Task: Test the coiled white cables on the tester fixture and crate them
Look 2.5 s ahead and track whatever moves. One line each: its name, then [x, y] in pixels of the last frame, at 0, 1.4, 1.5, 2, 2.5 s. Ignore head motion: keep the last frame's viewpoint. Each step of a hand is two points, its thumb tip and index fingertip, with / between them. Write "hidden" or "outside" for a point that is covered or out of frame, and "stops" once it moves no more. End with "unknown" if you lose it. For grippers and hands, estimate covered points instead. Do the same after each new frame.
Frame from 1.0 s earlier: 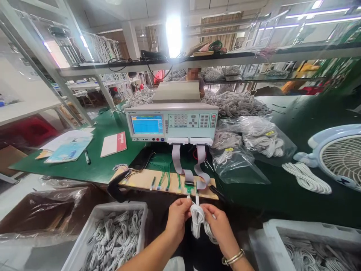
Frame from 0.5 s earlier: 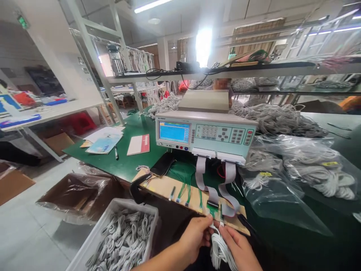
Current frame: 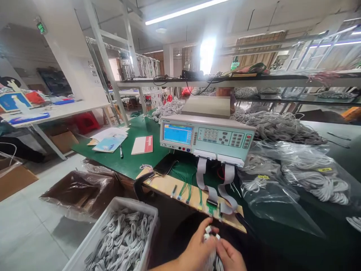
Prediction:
coiled white cable: [220, 263] [216, 261] [218, 257] [218, 245] [218, 246]
left hand: [217, 243]/[214, 222] [216, 237]/[216, 241] [215, 234]/[214, 240] [210, 224]/[209, 230] [212, 223]/[210, 230]
right hand: [211, 240]/[205, 246] [218, 241]/[218, 227] [219, 237]/[218, 228] [220, 226]/[216, 223] [224, 237]/[220, 230]

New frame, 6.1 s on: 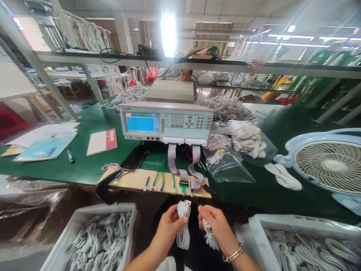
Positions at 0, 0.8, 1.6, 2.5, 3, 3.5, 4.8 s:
coiled white cable: [183, 224] [194, 222] [192, 223] [189, 214] [186, 210] [180, 228] hidden
coiled white cable: [210, 234] [205, 235] [201, 229] [200, 230] hidden hidden [184, 238]
left hand: [188, 219]/[186, 208] [183, 202]/[188, 207] [184, 201]/[186, 209] [185, 197]/[185, 202] [183, 187]/[190, 196] [189, 236]/[186, 214] [189, 214]/[189, 217]
right hand: [200, 205]/[200, 219] [193, 202]/[188, 203] [194, 206]/[190, 207] [193, 205]/[190, 206] unknown

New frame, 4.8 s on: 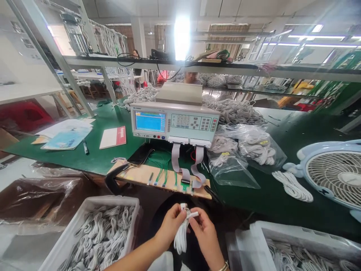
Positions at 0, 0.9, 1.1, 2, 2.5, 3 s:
coiled white cable: [182, 233] [194, 223] [193, 224] [191, 221] [189, 218] [186, 218]
left hand: [188, 211]/[188, 214] [185, 201]/[183, 204] [185, 201]/[182, 204] [183, 197]/[181, 202] [186, 196]/[183, 203] [186, 196]/[183, 203]
right hand: [193, 216]/[190, 212] [192, 201]/[190, 199] [192, 200]/[190, 199] [192, 198]/[189, 196] [196, 206]/[193, 204] [197, 207]/[194, 204]

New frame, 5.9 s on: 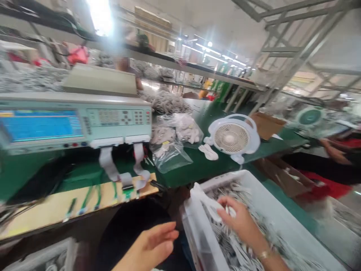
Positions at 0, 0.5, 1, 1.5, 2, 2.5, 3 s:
coiled white cable: [206, 201] [130, 218] [134, 218] [134, 212] [135, 211] [132, 202] [133, 210]
coiled white cable: [229, 214] [147, 228] [148, 230] [141, 227] [149, 229] hidden hidden
left hand: [170, 237]/[171, 220] [137, 221]/[135, 203] [135, 218]/[138, 211] [123, 202]/[124, 207] [125, 199]/[126, 206] [124, 190]/[134, 193] [123, 195]/[131, 197]
right hand: [218, 209]/[216, 209] [135, 212]/[135, 213] [136, 201]/[137, 204] [137, 194]/[137, 197] [141, 200]/[139, 200] unknown

